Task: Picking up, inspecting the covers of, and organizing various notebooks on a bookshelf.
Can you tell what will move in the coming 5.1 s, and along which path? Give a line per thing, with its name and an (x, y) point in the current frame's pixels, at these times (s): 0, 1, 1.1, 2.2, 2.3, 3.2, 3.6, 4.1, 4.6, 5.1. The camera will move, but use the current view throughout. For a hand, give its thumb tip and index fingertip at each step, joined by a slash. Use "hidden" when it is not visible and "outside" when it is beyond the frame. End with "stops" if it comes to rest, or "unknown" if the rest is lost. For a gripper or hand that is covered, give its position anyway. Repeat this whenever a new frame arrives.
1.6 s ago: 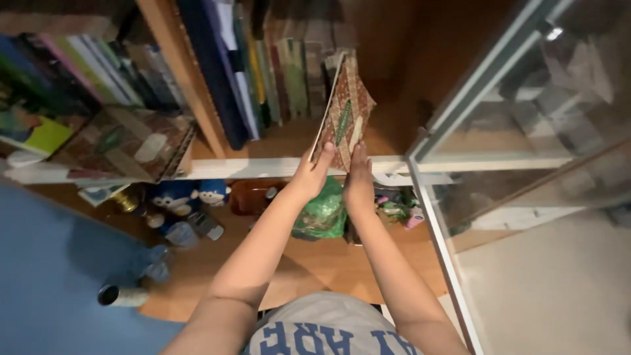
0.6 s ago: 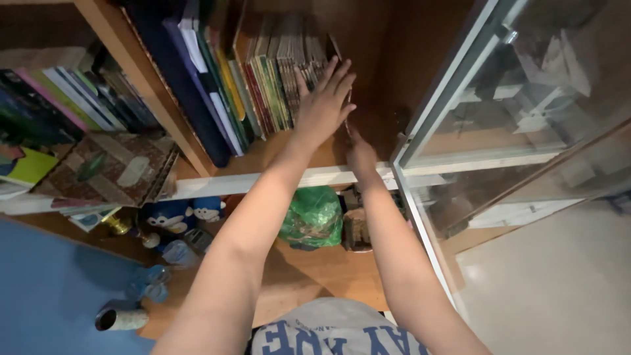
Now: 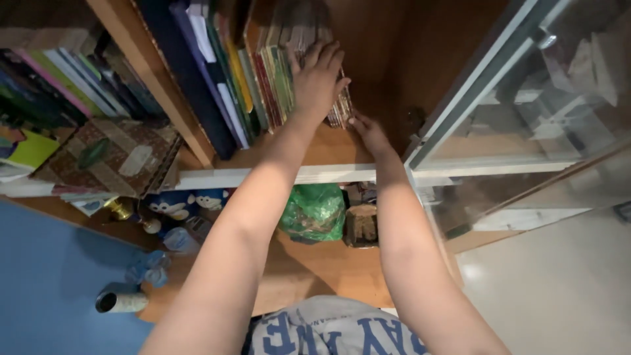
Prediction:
brown batik notebook with green oval: (110, 157) (110, 157) (110, 157) (83, 200) (70, 199) (363, 134) (366, 92) (364, 93) (356, 79) (351, 82)
left hand: (347, 82)/(339, 51) (73, 198)/(58, 187) (45, 214)/(49, 199) (73, 206)/(91, 203) (84, 216)/(108, 204) (372, 194)/(368, 165) (387, 138)/(380, 83) (375, 102)/(360, 50) (371, 80)/(358, 43) (358, 76)/(353, 48)
right hand: (350, 120)/(349, 113) (219, 195)/(216, 186) (171, 214)/(162, 200) (143, 243)/(123, 223) (153, 246)/(126, 224) (373, 165)/(372, 145) (374, 146)/(370, 131) (366, 127)/(370, 112) (365, 123)/(363, 104) (359, 110)/(354, 100)

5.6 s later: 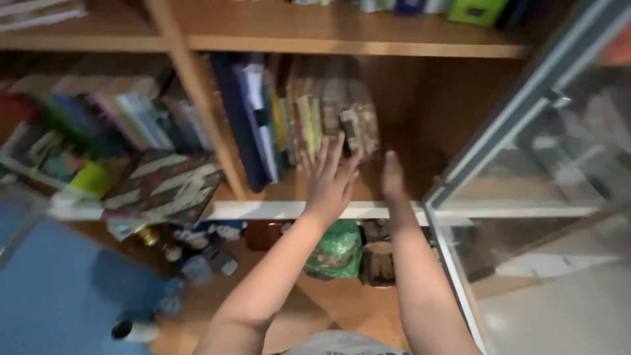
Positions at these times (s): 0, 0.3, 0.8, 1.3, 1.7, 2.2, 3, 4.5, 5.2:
floral striped batik notebook: (166, 184) (166, 184) (144, 191) (133, 245) (215, 244) (256, 207) (385, 162) (387, 141) (374, 121)
left hand: (357, 173)/(357, 144) (199, 209)/(188, 197) (155, 233)/(153, 220) (110, 257)/(137, 239) (188, 241)/(219, 220) (225, 217)/(234, 200) (385, 210)/(373, 155) (391, 168)/(389, 131) (379, 118)/(372, 94)
right hand: (390, 152)/(376, 155) (336, 173)/(338, 164) (179, 229)/(166, 213) (169, 333)/(145, 298) (204, 230)/(199, 188) (307, 206)/(303, 194) (396, 164)/(403, 156) (377, 176)/(385, 162) (365, 155)/(372, 142)

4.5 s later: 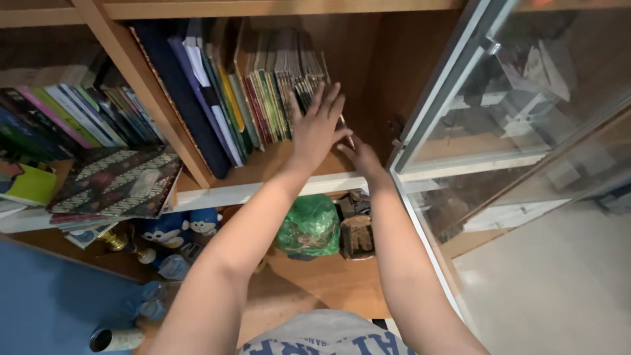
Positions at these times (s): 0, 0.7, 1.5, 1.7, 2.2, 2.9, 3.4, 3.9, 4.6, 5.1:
floral striped batik notebook: (337, 106) (324, 88) (317, 96) hidden hidden hidden hidden hidden hidden hidden
floral striped batik notebook: (118, 181) (118, 181) (118, 181) (118, 181) (118, 181) (96, 191) (71, 220) (113, 223) (226, 185) (248, 204)
left hand: (346, 134)/(339, 96) (329, 84)/(320, 60) (292, 113)/(284, 85) (189, 178)/(194, 165) (79, 228)/(105, 211) (101, 209)/(112, 203) (50, 230)/(75, 210) (55, 243)/(100, 205) (206, 183)/(203, 161) (191, 185)/(241, 157)
right hand: (338, 146)/(344, 132) (325, 127)/(331, 113) (322, 145)/(345, 126) (304, 161)/(319, 139) (131, 223)/(108, 190) (119, 233)/(111, 216) (126, 268)/(109, 252) (113, 248)/(85, 207) (231, 196)/(220, 179) (252, 189)/(257, 155)

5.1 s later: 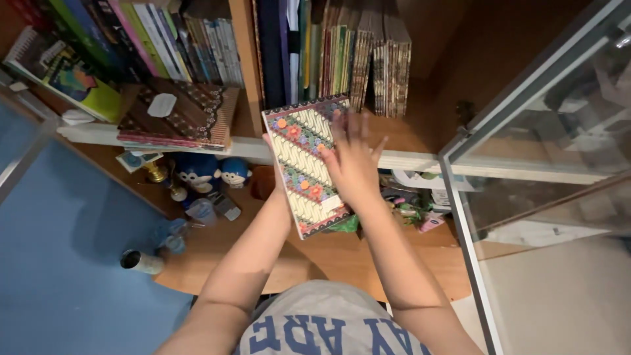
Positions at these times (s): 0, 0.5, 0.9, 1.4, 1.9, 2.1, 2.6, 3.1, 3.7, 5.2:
floral striped batik notebook: (314, 166) (353, 166) (368, 168) (370, 169) (373, 168) (372, 168) (353, 164) (377, 122) (435, 75) (397, 75)
left hand: (264, 134)/(315, 117) (345, 142)/(361, 146) (338, 142)/(357, 143) (326, 139)/(348, 141) (332, 141)/(348, 148) (331, 143)/(345, 151) (343, 132)/(362, 132) (357, 95)/(357, 76) (449, 37)/(453, 8) (408, 66)/(405, 30)
right hand: (322, 151)/(333, 118) (375, 154)/(367, 148) (377, 161)/(358, 152) (371, 162)/(357, 154) (380, 176)/(369, 168) (373, 165)/(363, 157) (372, 158)/(364, 151) (387, 170)/(388, 156) (415, 125)/(421, 112) (395, 111)/(394, 103)

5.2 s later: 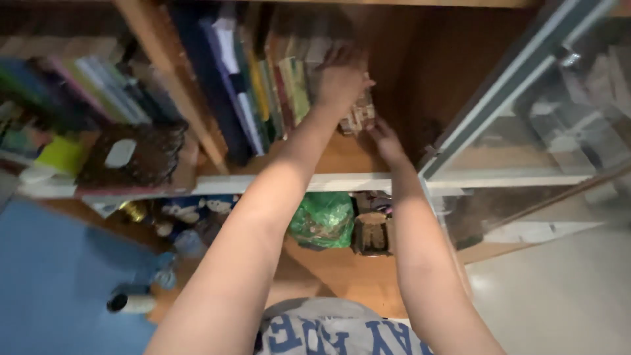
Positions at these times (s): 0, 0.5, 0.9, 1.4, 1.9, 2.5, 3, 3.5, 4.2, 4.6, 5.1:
dark brown notebook with white label: (136, 156) (136, 156) (136, 156) (139, 168) (101, 186) (313, 147) (378, 99) (373, 83) (368, 93) (366, 93) hidden
left hand: (370, 85)/(362, 50) (206, 158)/(196, 141) (87, 202)/(115, 188) (100, 197)/(121, 185) (54, 224)/(60, 202) (318, 215)/(291, 200) (386, 166)/(392, 113) (391, 113)/(380, 65) (373, 94)/(369, 59) (374, 96)/(368, 48) (247, 170)/(234, 150)
right hand: (369, 126)/(368, 117) (310, 119)/(314, 107) (137, 206)/(128, 169) (153, 214)/(147, 202) (166, 254)/(134, 235) (312, 189)/(328, 159) (382, 156)/(381, 136) (384, 136)/(386, 118) (359, 135)/(382, 111) (354, 136)/(376, 108) (319, 154)/(352, 127)

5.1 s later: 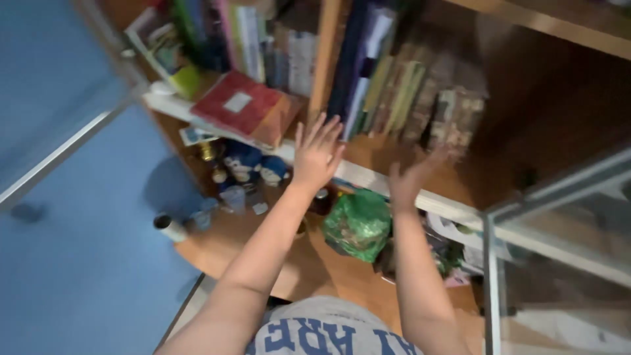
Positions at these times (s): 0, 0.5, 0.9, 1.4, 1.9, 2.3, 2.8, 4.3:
red patterned notebook with yellow stripe: (245, 106) (245, 106) (231, 112) (227, 135) (235, 127) (374, 171) (491, 171) (469, 132)
left hand: (342, 148)/(340, 127) (223, 152)/(215, 131) (213, 135)/(201, 122) (201, 133)/(201, 127) (221, 159)/(204, 145) (371, 205)/(367, 198) (463, 224)/(490, 195) (482, 128)/(489, 96)
right hand: (400, 160)/(446, 145) (244, 159)/(251, 126) (251, 155)/(248, 136) (248, 185)/(245, 165) (263, 186)/(264, 158) (358, 190)/(381, 165) (483, 195)/(484, 176) (444, 159)/(466, 159)

